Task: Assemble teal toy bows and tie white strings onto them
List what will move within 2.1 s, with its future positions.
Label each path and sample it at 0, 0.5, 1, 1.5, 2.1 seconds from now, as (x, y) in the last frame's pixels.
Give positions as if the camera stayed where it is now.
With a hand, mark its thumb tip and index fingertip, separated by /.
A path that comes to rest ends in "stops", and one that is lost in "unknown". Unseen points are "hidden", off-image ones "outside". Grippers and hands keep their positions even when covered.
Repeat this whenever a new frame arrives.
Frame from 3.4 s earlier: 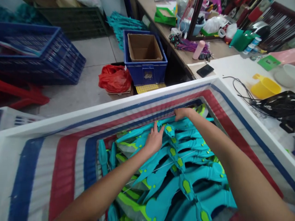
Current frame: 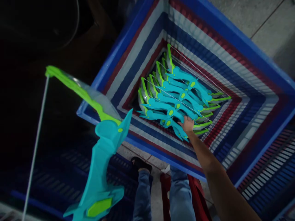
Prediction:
teal and green toy bow with white string: hidden (147, 132) (181, 110) (177, 105) (177, 105)
right hand: (178, 121)/(184, 117) (181, 125)/(185, 120) (187, 115)/(187, 107) (182, 111)/(182, 104) (181, 126)/(181, 120)

